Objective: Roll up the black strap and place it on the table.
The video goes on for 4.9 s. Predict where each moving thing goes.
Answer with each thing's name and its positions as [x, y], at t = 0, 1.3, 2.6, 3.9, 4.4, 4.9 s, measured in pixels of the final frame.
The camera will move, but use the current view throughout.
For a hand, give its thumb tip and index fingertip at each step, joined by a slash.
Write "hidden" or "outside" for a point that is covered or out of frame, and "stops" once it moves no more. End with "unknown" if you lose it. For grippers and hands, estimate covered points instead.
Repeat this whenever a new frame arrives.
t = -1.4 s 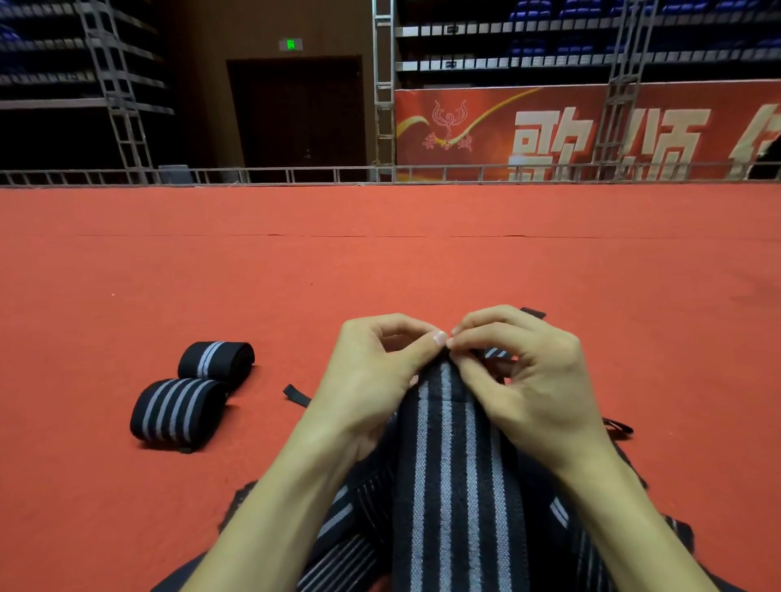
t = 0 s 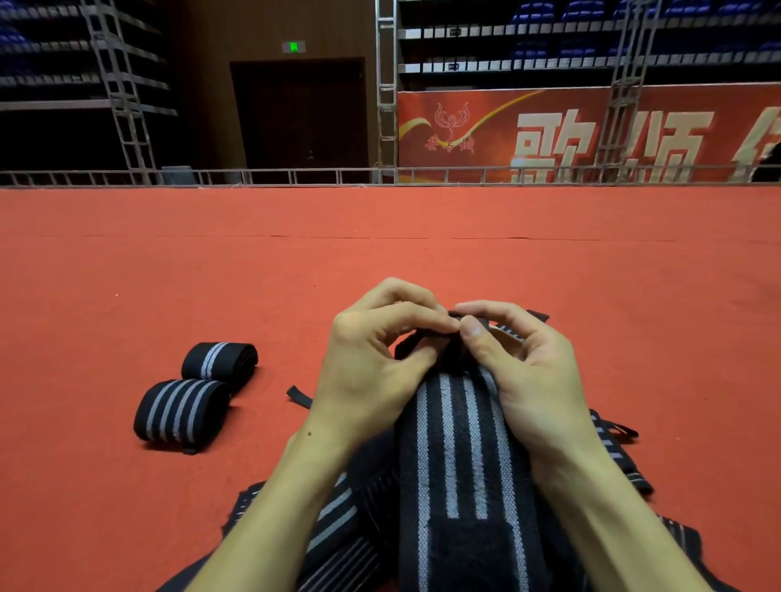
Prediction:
black strap with grey stripes: [464, 452] [471, 437] [459, 416] [465, 409] [463, 405] [467, 392]
left hand: [444, 329]/[460, 317] [450, 334]/[460, 312] [438, 339]/[446, 303] [460, 333]/[455, 289] [452, 342]/[453, 299] [474, 322]/[459, 288]
right hand: [459, 322]/[452, 314] [454, 337]/[462, 303] [485, 305]/[448, 310] [492, 304]/[480, 306] [520, 294]/[472, 316] [484, 324]/[485, 295]

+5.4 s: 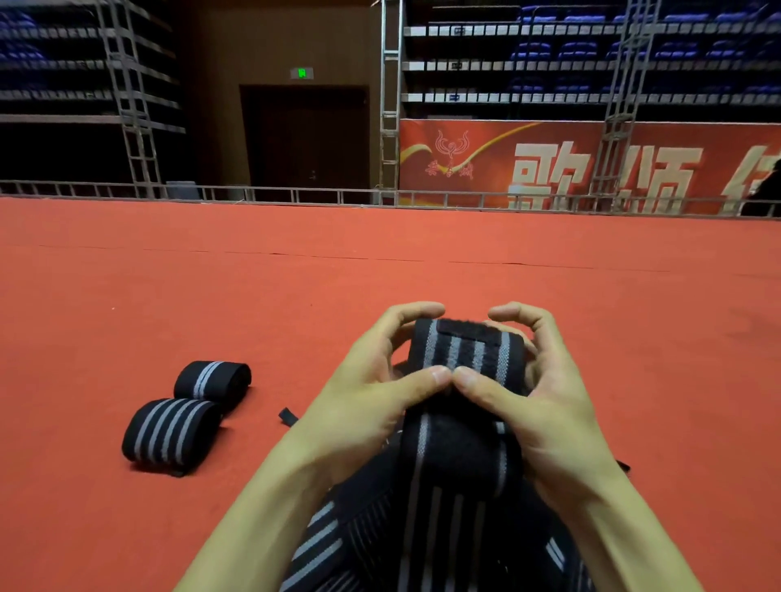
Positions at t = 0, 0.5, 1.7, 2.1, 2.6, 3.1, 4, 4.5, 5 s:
black strap with grey stripes: [461, 415] [463, 414] [458, 406] [456, 404] [454, 404] [463, 398] [443, 387] [446, 393] [412, 433]
left hand: [448, 374]/[450, 313] [446, 376]/[450, 323] [445, 357]/[450, 340] [447, 378]/[442, 331] [435, 387]/[442, 331] [451, 354]/[445, 332] [436, 352]/[449, 353] [439, 382]/[437, 341] [402, 451]/[399, 378]
right hand: [446, 376]/[486, 315] [441, 374]/[468, 316] [452, 380]/[484, 314] [449, 383]/[467, 329] [468, 342]/[451, 331] [459, 406]/[473, 340] [443, 392]/[460, 337] [450, 415]/[467, 354] [409, 464]/[432, 390]

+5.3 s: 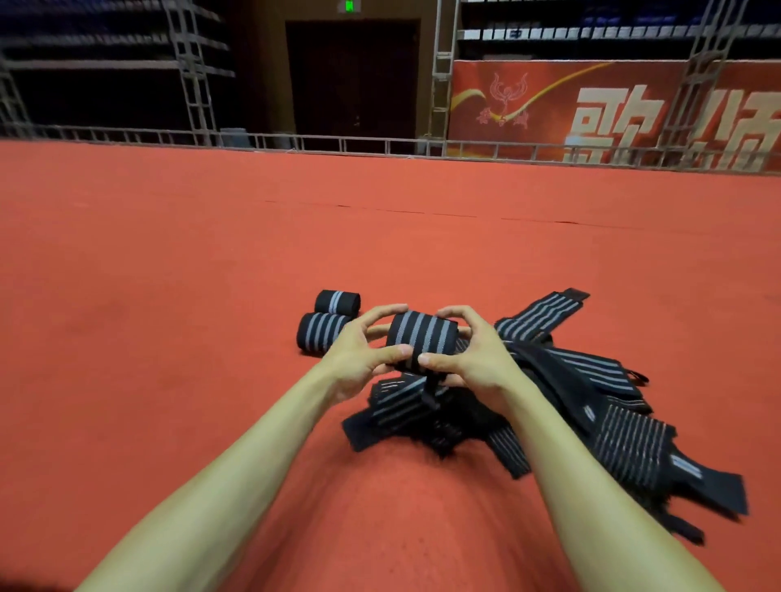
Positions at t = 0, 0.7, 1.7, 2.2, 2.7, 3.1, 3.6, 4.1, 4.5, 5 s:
black strap with grey stripes: [422, 341] [321, 360] [309, 371] [302, 368] stops
black strap with grey stripes: [537, 319] [537, 319] [537, 319] [537, 319] [537, 319] [536, 322] [548, 303] [578, 285] [620, 319] [617, 327]
left hand: [412, 353]/[411, 312] [309, 369]/[310, 338] [306, 368]/[308, 336] [462, 335]/[457, 333] [528, 316]/[528, 311] [527, 318]/[545, 309] [562, 291]/[570, 272] [596, 279]/[626, 220] [608, 405]/[628, 297] [540, 437]/[584, 356]
right hand: [412, 361]/[429, 319] [310, 373]/[329, 338] [318, 355]/[327, 333] [547, 325]/[551, 315] [578, 337]/[584, 328] [567, 324]/[574, 311] [571, 290]/[583, 269] [635, 215]/[649, 184] [663, 196]/[682, 141] [711, 105]/[761, 17]

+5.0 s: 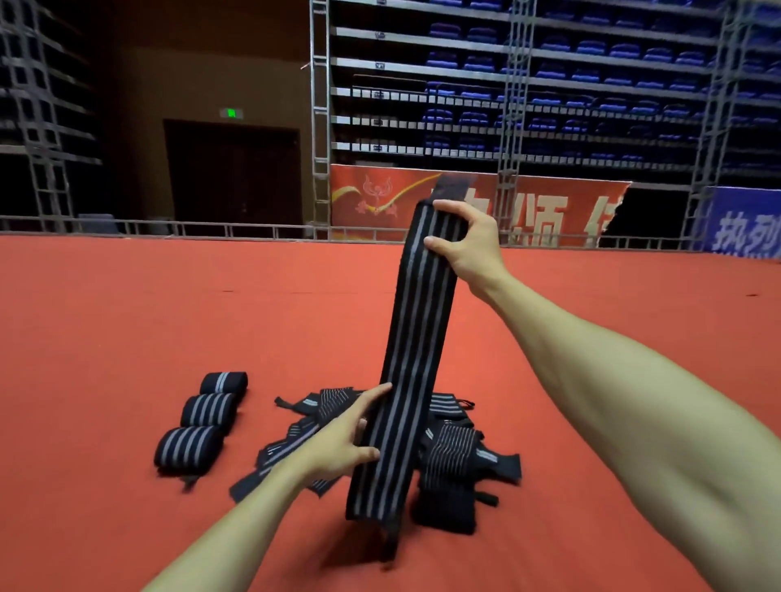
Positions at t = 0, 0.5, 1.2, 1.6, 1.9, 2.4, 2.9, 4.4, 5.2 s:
black strap with grey stripes: [410, 364] [422, 437] [446, 451] [455, 452] [459, 444] [462, 399] [448, 399] [423, 457] [428, 472]
black strap with grey stripes: [445, 406] [445, 406] [445, 406] [443, 410] [443, 391] [397, 330] [364, 283] [319, 488] [319, 493]
left hand: [377, 449]/[395, 386] [390, 546]/[409, 473] [428, 400]/[429, 396] [437, 406]/[437, 396] [426, 385]/[445, 377] [392, 310]/[410, 286] [345, 222]/[353, 180] [289, 552]/[301, 538] [345, 403]/[334, 399]
right hand: [424, 241]/[434, 204] [423, 319]/[426, 288] [466, 379]/[467, 355] [481, 405]/[482, 382] [482, 398]/[487, 373] [470, 338]/[477, 311] [451, 322]/[456, 291] [406, 389]/[408, 354] [422, 396]/[422, 367]

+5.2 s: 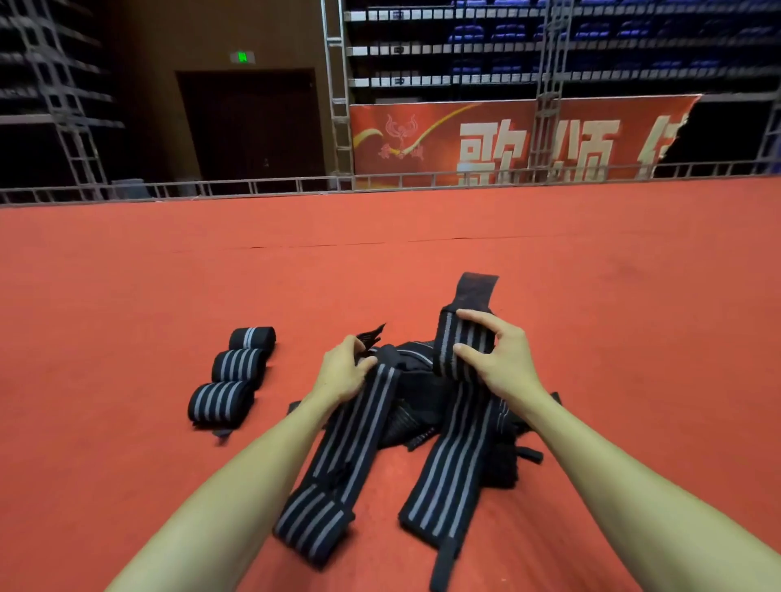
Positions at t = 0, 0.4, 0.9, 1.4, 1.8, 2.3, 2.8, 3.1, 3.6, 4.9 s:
black strap with grey stripes: [464, 427] [461, 435] [463, 427] [467, 422] [468, 404] [461, 435] [454, 449] [451, 443] [463, 407] [464, 239]
black strap with grey stripes: [350, 446] [342, 458] [330, 444] [331, 431] [339, 406] [338, 441] [337, 448] [337, 449] [337, 439] [380, 263]
left hand: [372, 355]/[361, 351] [361, 394]/[364, 372] [344, 345]/[349, 346] [337, 371]/[366, 352] [362, 317]/[362, 302] [377, 346]/[384, 320] [383, 363]/[388, 332] [390, 356]/[374, 341] [361, 354]/[370, 323] [342, 94]/[351, 59]
right hand: [455, 347]/[454, 315] [451, 353]/[452, 320] [448, 341]/[448, 307] [450, 337]/[449, 302] [438, 326]/[439, 290] [414, 332]/[425, 304] [388, 332]/[401, 302] [399, 332]/[396, 298] [418, 312]/[426, 277] [459, 90]/[457, 22]

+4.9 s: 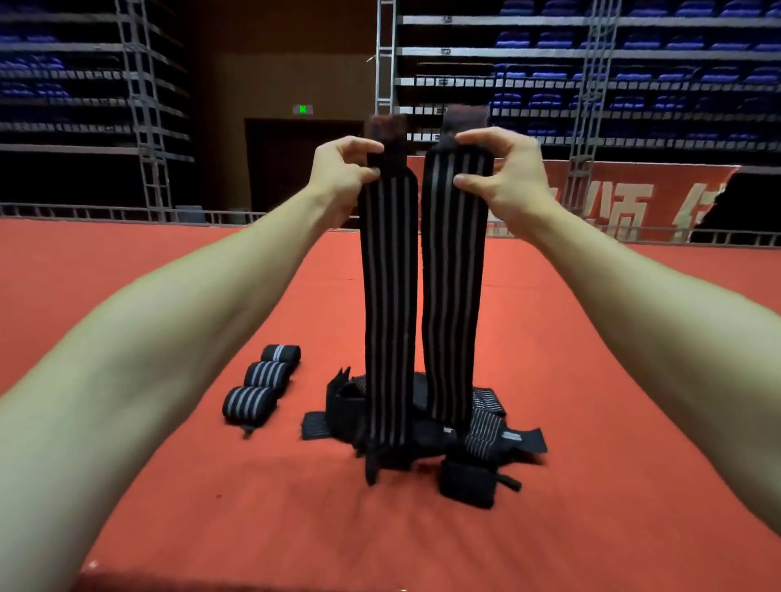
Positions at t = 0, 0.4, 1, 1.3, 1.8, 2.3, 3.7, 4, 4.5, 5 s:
black strap with grey stripes: [453, 287] [449, 297] [435, 321] [426, 336] [434, 325] [434, 328] [425, 321] [426, 316] [424, 342] [412, 351]
black strap with grey stripes: [390, 299] [391, 297] [395, 323] [411, 336] [425, 325] [429, 329] [421, 321] [422, 316] [421, 343] [410, 351]
left hand: [374, 177]/[383, 155] [380, 152]/[387, 126] [396, 176]/[401, 148] [420, 201]/[414, 174] [426, 210]/[420, 169] [438, 187]/[425, 162] [425, 190]/[410, 165] [429, 244]/[412, 182] [429, 324]/[432, 259] [412, 399]/[414, 327]
right hand: [454, 185]/[455, 142] [459, 149]/[465, 95] [436, 197]/[439, 145] [430, 205]/[429, 182] [445, 190]/[458, 164] [445, 193]/[470, 168] [418, 216]/[431, 195] [429, 203]/[441, 182] [428, 205]/[434, 184] [419, 212]/[425, 191]

